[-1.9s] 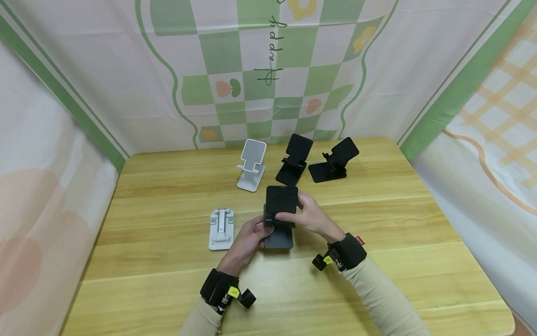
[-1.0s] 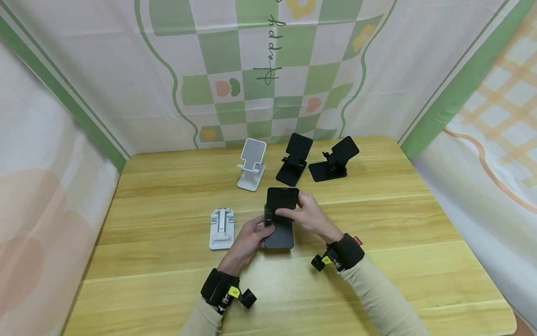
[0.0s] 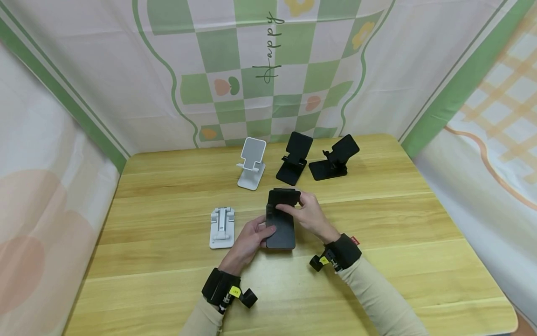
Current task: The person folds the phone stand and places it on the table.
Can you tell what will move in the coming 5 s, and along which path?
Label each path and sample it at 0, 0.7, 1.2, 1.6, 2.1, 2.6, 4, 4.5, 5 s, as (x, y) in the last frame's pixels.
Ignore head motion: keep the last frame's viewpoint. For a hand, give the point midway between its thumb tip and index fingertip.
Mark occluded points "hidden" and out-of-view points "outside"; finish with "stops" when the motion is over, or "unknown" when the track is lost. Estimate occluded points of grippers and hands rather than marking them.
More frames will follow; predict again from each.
right hand: (287, 201) (286, 200) (289, 191) (285, 197) (287, 200) (284, 206) (279, 227) (278, 232) (277, 236)

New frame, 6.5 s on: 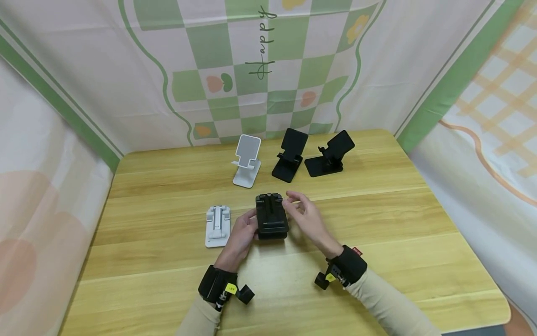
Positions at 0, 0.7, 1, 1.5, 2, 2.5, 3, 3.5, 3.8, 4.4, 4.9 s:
black folding phone stand: (271, 216) (270, 215) (271, 215) (272, 215) (271, 214) (271, 216) (270, 217) (270, 217) (266, 220) (254, 222) (251, 221)
left hand: (271, 214) (269, 214) (270, 213) (268, 210) (271, 208) (271, 210) (271, 212) (269, 213) (265, 217) (253, 219) (252, 219)
right hand: (294, 198) (286, 207) (288, 206) (289, 206) (288, 206) (287, 208) (285, 210) (284, 211) (282, 213) (287, 210) (289, 208)

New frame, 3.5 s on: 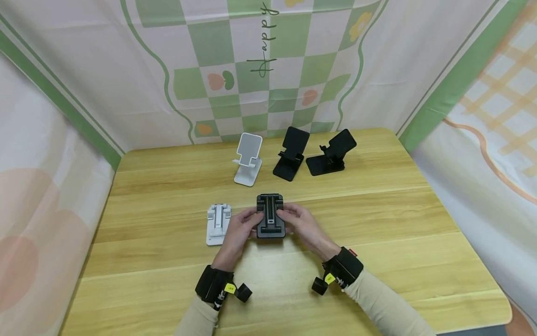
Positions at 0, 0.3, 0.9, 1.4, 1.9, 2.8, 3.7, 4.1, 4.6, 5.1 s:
black folding phone stand: (271, 216) (267, 217) (258, 219) (258, 218) (247, 213) stops
left hand: (270, 211) (266, 215) (254, 218) stops
right hand: (286, 210) (283, 212) (288, 208) (291, 207) (290, 207) (292, 196) (273, 149) (266, 143) (257, 147) (259, 149)

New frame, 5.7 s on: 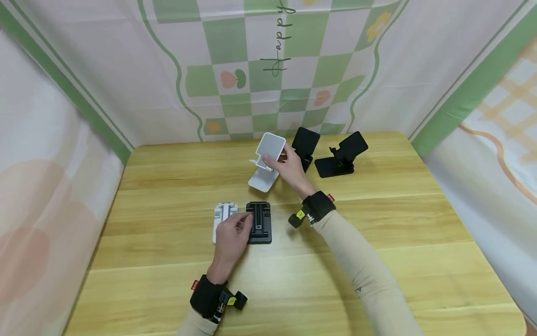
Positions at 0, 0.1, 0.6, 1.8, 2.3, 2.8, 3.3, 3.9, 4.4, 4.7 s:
white folding phone stand: (267, 162) (269, 164) (275, 175) (285, 202) (285, 202) (285, 205) stops
left hand: (260, 216) (259, 214) (262, 209) (283, 213) (285, 215) stops
right hand: (278, 150) (280, 153) (287, 164) (295, 188) (296, 191) (295, 195) stops

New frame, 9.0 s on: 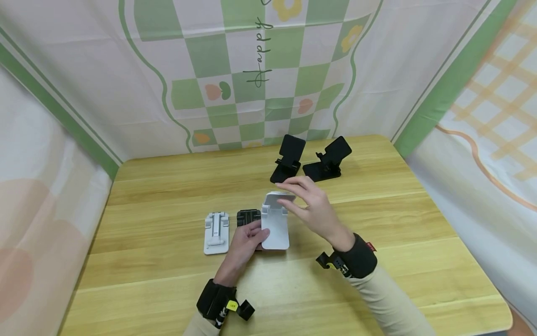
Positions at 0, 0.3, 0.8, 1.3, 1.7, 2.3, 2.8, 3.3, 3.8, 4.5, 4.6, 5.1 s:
left hand: (277, 226) (277, 226) (275, 224) (271, 222) (270, 222) (266, 224) (266, 224) (267, 223) (265, 222) (266, 222) (266, 222) (266, 217)
right hand: (288, 195) (285, 199) (285, 206) (277, 217) (279, 221) (274, 230) (272, 235) (269, 236) (289, 206) stops

